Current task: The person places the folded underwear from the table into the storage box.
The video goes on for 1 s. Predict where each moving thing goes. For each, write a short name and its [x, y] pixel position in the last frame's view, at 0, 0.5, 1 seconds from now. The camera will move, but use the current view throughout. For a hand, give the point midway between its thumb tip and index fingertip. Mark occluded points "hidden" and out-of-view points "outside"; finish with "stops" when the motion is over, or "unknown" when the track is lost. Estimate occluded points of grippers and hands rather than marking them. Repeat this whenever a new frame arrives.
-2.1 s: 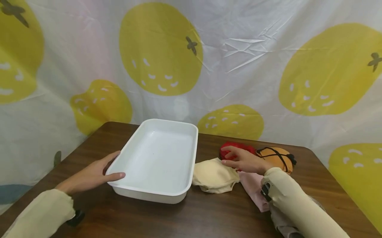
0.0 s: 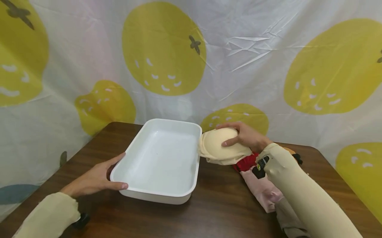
cream folded bra: [222, 145] [190, 124] [170, 128]
right hand: [219, 137] [193, 115] [177, 120]

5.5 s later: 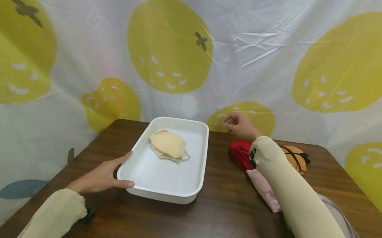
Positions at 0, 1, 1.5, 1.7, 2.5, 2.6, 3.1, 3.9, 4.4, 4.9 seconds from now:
red folded bra: [242, 154] [242, 154] [247, 154] [247, 154] [245, 153] [245, 153] [245, 151] [245, 145] [243, 137] [238, 131]
right hand: [224, 125] [252, 146] [247, 145] [246, 145] [247, 144] [246, 144] [245, 141] [243, 133] [240, 127] [236, 119]

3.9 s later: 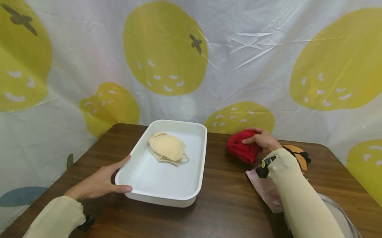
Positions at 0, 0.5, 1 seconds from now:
red folded bra: [244, 145] [241, 138] [235, 131]
right hand: [242, 134] [238, 127] [234, 120]

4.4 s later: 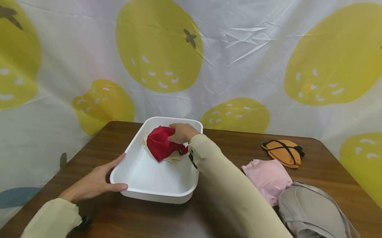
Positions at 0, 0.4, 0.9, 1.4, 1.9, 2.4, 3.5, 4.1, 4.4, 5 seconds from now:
pink folded bra: [268, 178] [268, 178] [268, 178] [268, 178] [268, 178] [270, 175] [263, 162] [249, 146] [238, 146] [225, 140]
right hand: [173, 132] [194, 138] [244, 156] [259, 160] [268, 162] [266, 166] [260, 153] [250, 140] [240, 137] [230, 129]

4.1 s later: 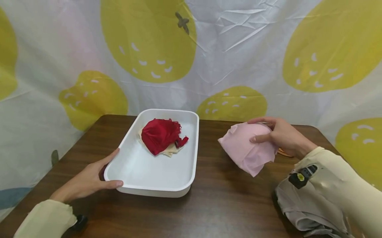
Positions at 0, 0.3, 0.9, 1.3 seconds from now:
pink folded bra: [248, 147] [237, 146] [221, 139] [208, 136]
right hand: [247, 131] [237, 128] [226, 121] [214, 120]

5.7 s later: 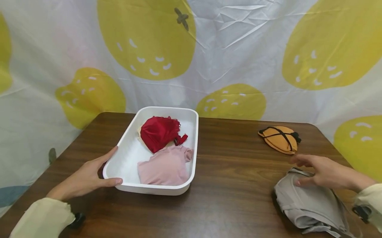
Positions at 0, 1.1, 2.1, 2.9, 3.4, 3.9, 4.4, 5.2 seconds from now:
grey folded bra: [310, 201] [305, 211] [300, 208] [295, 204] [292, 197] [287, 188] [270, 178] [228, 162]
right hand: [287, 168] [291, 172] [297, 170] [300, 176] [298, 167] [297, 158] [291, 151] [265, 136]

